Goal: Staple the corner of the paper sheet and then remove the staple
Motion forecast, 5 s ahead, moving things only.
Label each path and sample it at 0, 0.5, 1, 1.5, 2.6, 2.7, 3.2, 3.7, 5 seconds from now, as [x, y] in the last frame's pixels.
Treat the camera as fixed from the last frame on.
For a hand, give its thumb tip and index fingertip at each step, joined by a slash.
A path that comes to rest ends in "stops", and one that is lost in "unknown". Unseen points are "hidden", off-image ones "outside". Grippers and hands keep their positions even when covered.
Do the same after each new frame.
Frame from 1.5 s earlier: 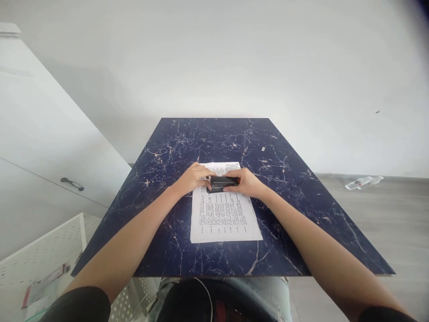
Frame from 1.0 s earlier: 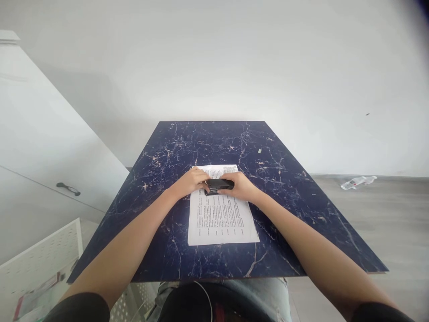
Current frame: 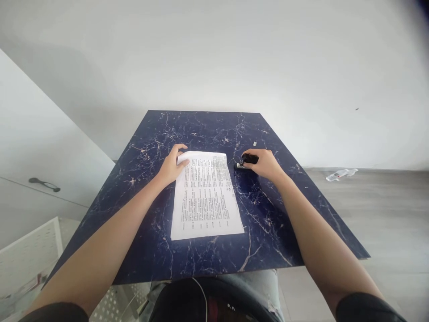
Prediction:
black stapler with orange button: [248, 162] [244, 166] [242, 171] [234, 169] [232, 170] [232, 170] [239, 174] [240, 167] [212, 185]
printed paper sheets: [206, 194] [210, 194] [209, 194] [210, 195] [210, 194] [210, 195] [211, 194] [214, 198] [214, 199]
left hand: [187, 161]/[188, 149] [189, 159]/[197, 160] [189, 160]/[197, 161] [191, 160]/[198, 161] [192, 160]/[199, 161] [192, 160]/[199, 161] [192, 160]/[199, 160] [191, 166]/[199, 162] [176, 160]/[181, 154]
right hand: [246, 163]/[242, 158] [238, 171]/[232, 166] [237, 154]/[236, 167] [232, 157]/[237, 172] [231, 160]/[236, 172] [231, 160]/[236, 173] [228, 163]/[233, 173] [240, 152]/[241, 166] [216, 191]/[206, 184]

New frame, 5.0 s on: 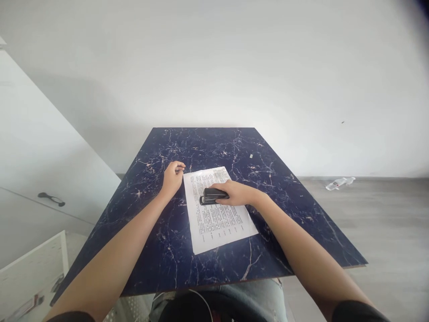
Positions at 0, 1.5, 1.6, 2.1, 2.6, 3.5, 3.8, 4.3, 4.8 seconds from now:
black stapler with orange button: [214, 196] [252, 194] [236, 192] [167, 199] [177, 199] [215, 191] stops
printed paper sheets: [217, 209] [252, 206] [234, 204] [169, 211] [179, 210] [215, 202] [213, 205] stops
left hand: [180, 173]/[185, 167] [145, 165]/[144, 158] [137, 164]/[136, 158] [111, 167]/[106, 164] [122, 164]/[117, 162] [193, 168]/[197, 175] [190, 165]/[196, 174] [181, 162]/[194, 173] [184, 161]/[197, 171]
right hand: [218, 202]/[208, 195] [228, 170]/[230, 159] [213, 170]/[215, 159] [147, 176]/[153, 162] [161, 190]/[150, 187] [243, 166]/[240, 175] [225, 181]/[224, 182] [228, 193]/[221, 191] [217, 194]/[211, 187]

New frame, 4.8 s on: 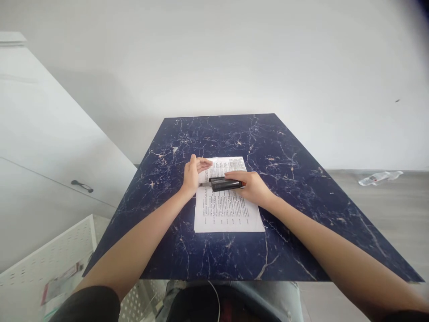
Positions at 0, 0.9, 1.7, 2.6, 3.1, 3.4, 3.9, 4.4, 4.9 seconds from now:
black stapler with orange button: [226, 184] [243, 165] [227, 186] [225, 181] stops
small silver staple strip: hidden [198, 154] [225, 180] [268, 156] [266, 157] [265, 155] [263, 154] stops
left hand: [194, 153]/[208, 163] [200, 155]/[202, 162] [224, 180]/[223, 183] [179, 158]/[178, 155] [181, 159]/[182, 151] [182, 159]/[183, 154] [182, 159]/[184, 152] [182, 159]/[184, 152] [180, 157]/[182, 148]
right hand: [229, 188]/[223, 181] [242, 173]/[241, 165] [228, 180]/[224, 177] [277, 152]/[271, 152] [269, 157]/[267, 156] [266, 158]/[262, 156] stops

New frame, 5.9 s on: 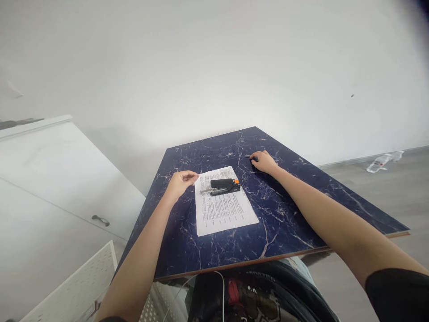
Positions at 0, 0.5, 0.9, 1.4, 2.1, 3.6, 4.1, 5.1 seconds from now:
black stapler with orange button: [225, 186] [225, 186] [225, 186] [225, 186] [225, 186] [225, 186] [225, 186] [233, 169]
small silver staple strip: [199, 175] [204, 186] [208, 189] [207, 191] [208, 190] hidden hidden hidden
left hand: [199, 178]/[199, 177] [209, 186]/[207, 185] [209, 190]/[210, 189] [208, 191]/[211, 191] [208, 190]/[209, 189] [209, 193]/[210, 193] [202, 192]/[208, 189] [203, 178]/[201, 172]
right hand: [253, 160]/[250, 160] [253, 160]/[251, 160] [253, 160]/[249, 159] [252, 160]/[248, 159] [252, 160]/[248, 160] [252, 161]/[249, 159] [248, 153]/[246, 151] [233, 173]/[225, 165]

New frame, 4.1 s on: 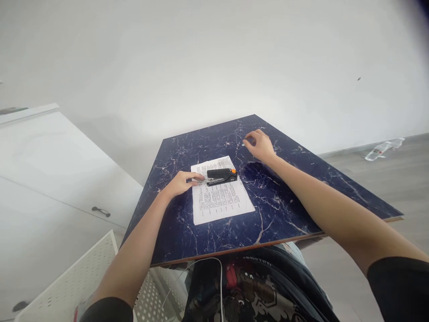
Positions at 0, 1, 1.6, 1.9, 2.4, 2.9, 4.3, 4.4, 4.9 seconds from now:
black stapler with orange button: [222, 176] [230, 158] [244, 160] [242, 161] [242, 162] [236, 164] [238, 168] [242, 166] [249, 161]
left hand: [198, 183]/[204, 179] [200, 169]/[198, 163] [195, 168]/[195, 161] [200, 169]/[198, 163] [200, 167]/[197, 159] [203, 168]/[200, 160] [204, 170]/[200, 162] [203, 170]/[201, 162] [206, 175]/[205, 170]
right hand: [245, 142]/[244, 140] [230, 162]/[222, 155] [239, 165]/[237, 163] [236, 165]/[235, 164] [232, 152]/[245, 163] [228, 154]/[235, 165] [228, 160]/[234, 167] [228, 162]/[233, 169] [247, 145]/[250, 153]

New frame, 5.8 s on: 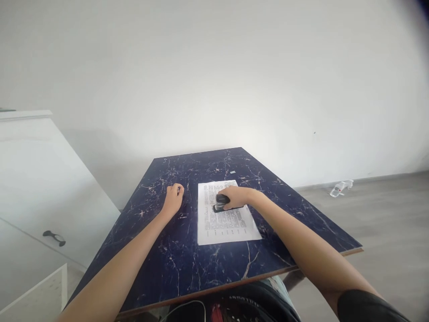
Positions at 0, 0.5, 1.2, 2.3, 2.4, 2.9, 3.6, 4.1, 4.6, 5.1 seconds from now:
black stapler with orange button: [227, 203] [248, 199] [209, 205] [211, 206] [217, 205] stops
printed paper sheets: [225, 214] [246, 209] [202, 217] [206, 219] [213, 216] stops
left hand: [182, 188]/[184, 189] [175, 185]/[179, 186] [134, 185]/[140, 187] [140, 185]/[144, 187] [144, 185]/[148, 186] [192, 188]/[195, 194] [191, 198]/[192, 199] [190, 195]/[195, 195] [189, 195]/[194, 195] [189, 189]/[191, 191]
right hand: [225, 208]/[222, 203] [236, 175]/[233, 171] [190, 196]/[191, 183] [195, 202]/[185, 197] [200, 200]/[191, 196] [220, 194]/[220, 196] [222, 200]/[220, 203] [223, 200]/[219, 201] [224, 202]/[223, 203] [218, 210]/[216, 205]

